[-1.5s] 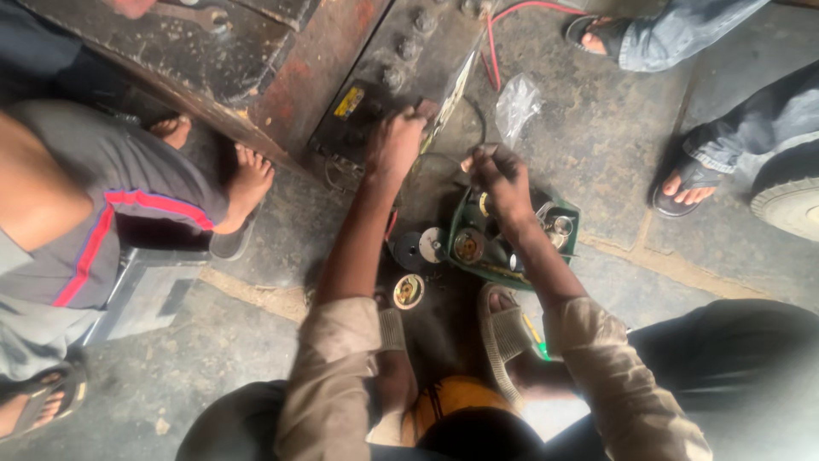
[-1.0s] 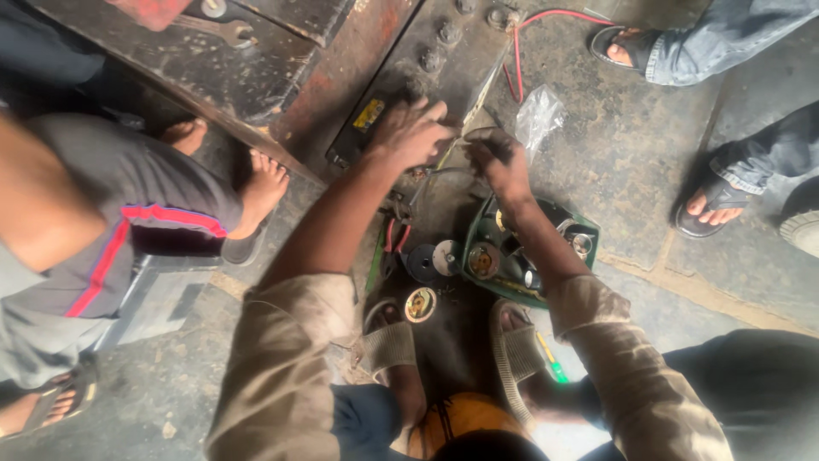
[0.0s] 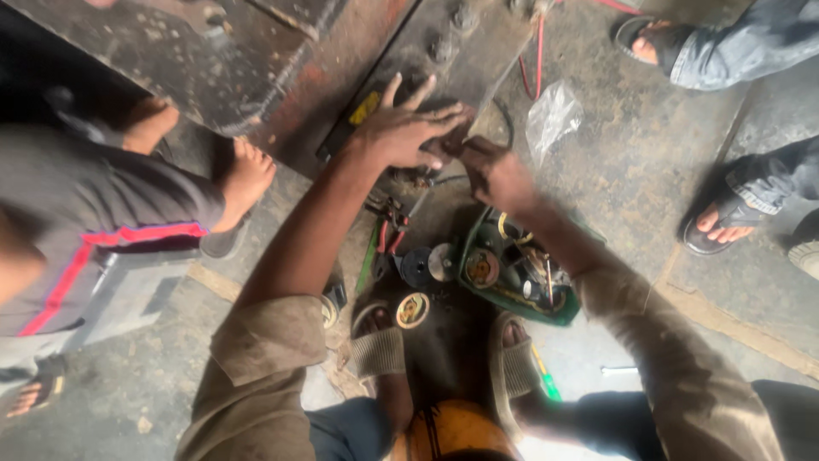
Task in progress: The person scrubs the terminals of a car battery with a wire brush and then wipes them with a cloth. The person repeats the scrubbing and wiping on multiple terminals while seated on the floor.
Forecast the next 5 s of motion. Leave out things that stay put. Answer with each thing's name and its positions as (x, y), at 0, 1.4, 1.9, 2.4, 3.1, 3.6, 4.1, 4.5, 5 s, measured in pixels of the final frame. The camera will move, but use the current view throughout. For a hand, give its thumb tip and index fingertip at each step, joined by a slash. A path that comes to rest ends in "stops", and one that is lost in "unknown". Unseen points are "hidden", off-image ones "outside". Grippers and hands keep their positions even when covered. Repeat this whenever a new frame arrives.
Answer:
small flat metal contact piece: (450, 149) hidden hidden hidden hidden hidden hidden hidden (475, 159)
right hand: (473, 177)/(446, 150) (474, 176)/(454, 148) (466, 162)/(447, 153) (470, 176)/(445, 168) (456, 185)/(459, 156) (478, 157)/(464, 145) (468, 172)/(450, 158) (479, 156)/(468, 143) (485, 166)/(481, 168)

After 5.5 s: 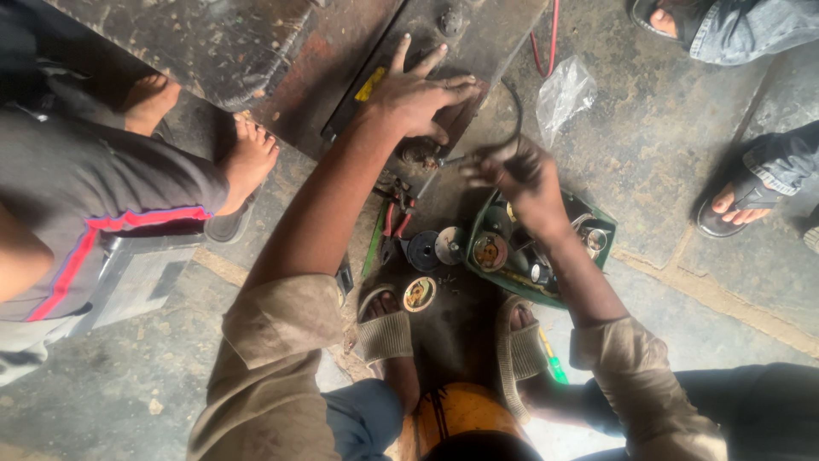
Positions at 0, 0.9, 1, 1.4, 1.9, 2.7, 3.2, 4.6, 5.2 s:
small flat metal contact piece: (489, 131) (473, 129) (466, 126) hidden hidden hidden (490, 96) hidden (489, 104)
right hand: (485, 164)/(484, 163) (475, 142)/(487, 116) (472, 130)/(474, 127) (475, 141)/(471, 136) (498, 139)/(497, 118) (478, 131)/(472, 105) (481, 111)/(475, 105) (491, 138)/(488, 140) (495, 124)/(491, 104)

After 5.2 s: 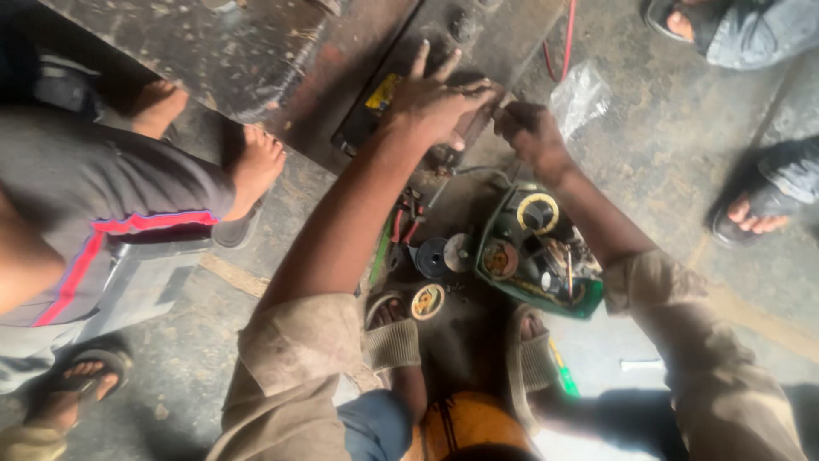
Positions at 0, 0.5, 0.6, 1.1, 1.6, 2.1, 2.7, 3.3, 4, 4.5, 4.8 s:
small flat metal contact piece: (499, 108) (513, 145) (517, 155) (548, 236) (515, 100) (498, 103) hidden hidden hidden hidden hidden
right hand: (506, 128)/(501, 108) (536, 97)/(546, 105) (535, 132)/(537, 127) (549, 244)/(571, 252) (531, 122)/(530, 104) (488, 114)/(488, 104) (496, 128)/(491, 119) (507, 130)/(503, 116) (491, 139)/(490, 136) (485, 143)/(482, 144) (501, 130)/(502, 113)

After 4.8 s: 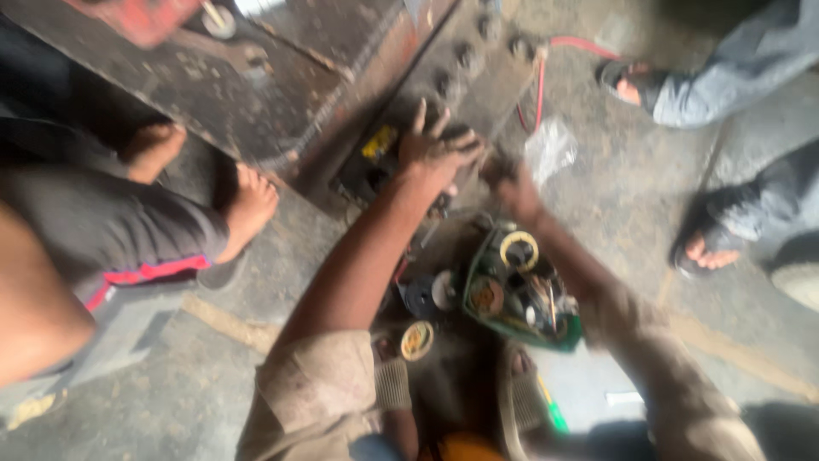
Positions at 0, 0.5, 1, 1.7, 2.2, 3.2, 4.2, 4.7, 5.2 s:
worn brown folded sandpaper: (468, 170) (462, 169) (467, 160) hidden hidden (315, 10) stops
pink-red sandpaper piece: hidden hidden hidden (621, 121) (551, 163) (461, 146) (461, 165) (456, 167) (457, 171)
small flat metal contact piece: hidden hidden hidden hidden (537, 196) (527, 283) (469, 177) (468, 177) hidden
left hand: (452, 202)/(481, 147) (449, 197)/(479, 141) (468, 179)/(478, 143) (481, 148)/(483, 143) (353, 11)/outside (464, 138)/(461, 120) (457, 179)/(467, 142) (438, 166)/(475, 139) (452, 197)/(480, 146)
right hand: (482, 178)/(481, 162) (484, 167)/(481, 165) outside (606, 175)/(582, 183) (548, 203)/(529, 204) (533, 281)/(553, 297) (472, 177)/(469, 185) stops

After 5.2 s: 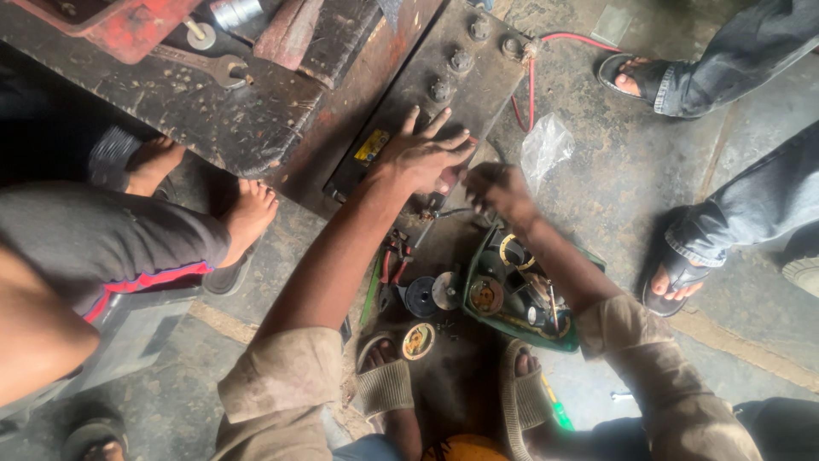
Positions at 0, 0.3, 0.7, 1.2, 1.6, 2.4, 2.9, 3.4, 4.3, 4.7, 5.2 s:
small flat metal contact piece: hidden hidden hidden hidden hidden hidden (496, 305) (508, 324) hidden hidden hidden
right hand: (460, 179)/(461, 187) (470, 187)/(461, 178) (468, 176)/(463, 181) (471, 181)/(464, 172) (468, 170)/(462, 170) (502, 203)/(498, 201) (511, 294)/(517, 290) (522, 313)/(528, 307) (456, 359)/(463, 349) (455, 324)/(460, 324) (459, 328)/(465, 321)

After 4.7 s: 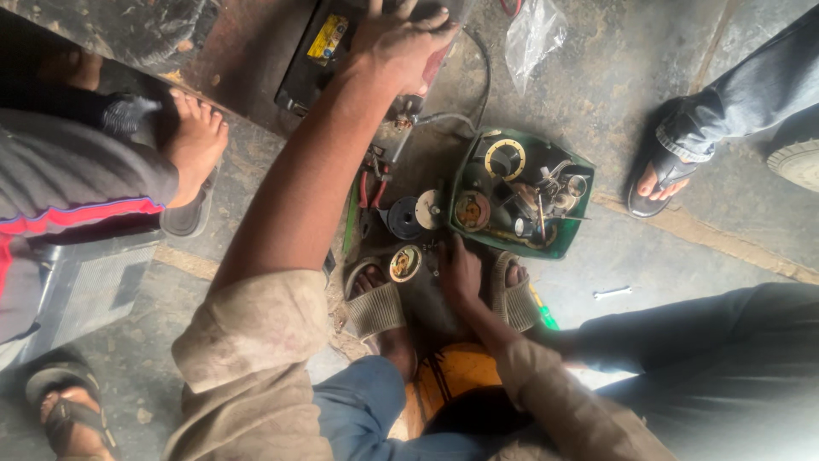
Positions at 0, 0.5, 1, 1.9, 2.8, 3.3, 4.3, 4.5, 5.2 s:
second small flat metal contact piece: hidden hidden (488, 99) (438, 76) (445, 72) (440, 78) (431, 89) (436, 82) (453, 53)
left hand: (423, 103)/(460, 20) (424, 104)/(459, 20) (426, 102)/(458, 26) (429, 105)/(457, 43) stops
right hand: (442, 244)/(447, 244) (446, 248)/(451, 241) (486, 124)/(492, 122) (462, 105)/(441, 72) (470, 101)/(453, 91) (464, 89)/(447, 82) (461, 107)/(446, 88) (459, 91)/(450, 89) (468, 88)/(453, 79)

